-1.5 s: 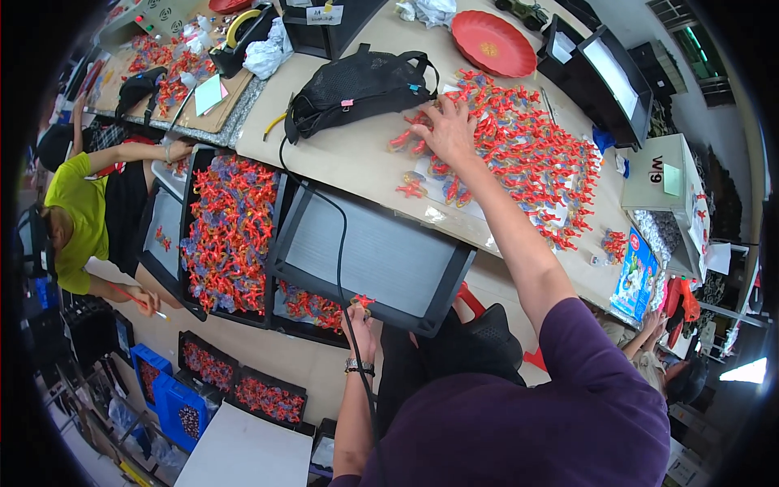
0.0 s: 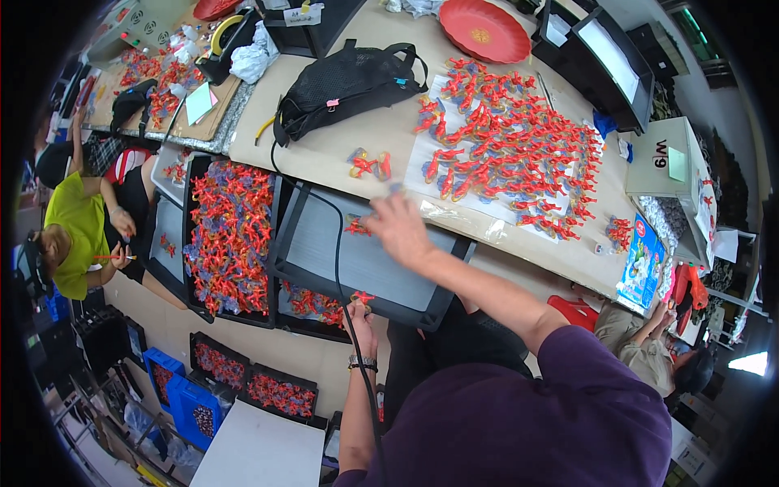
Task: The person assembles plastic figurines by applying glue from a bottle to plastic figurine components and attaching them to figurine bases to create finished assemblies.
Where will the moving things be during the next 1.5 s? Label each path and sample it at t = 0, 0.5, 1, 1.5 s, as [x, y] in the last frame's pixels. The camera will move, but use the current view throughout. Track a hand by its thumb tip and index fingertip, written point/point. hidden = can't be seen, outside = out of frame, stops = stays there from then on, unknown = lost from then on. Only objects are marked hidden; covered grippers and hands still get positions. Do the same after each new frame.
bunch of red plastic figurines: [431, 118] [425, 117] [400, 206] [414, 236]
right hand: [380, 228]/[372, 218] [417, 125]/[424, 111] [382, 229]/[378, 226] [358, 161]/[364, 147]

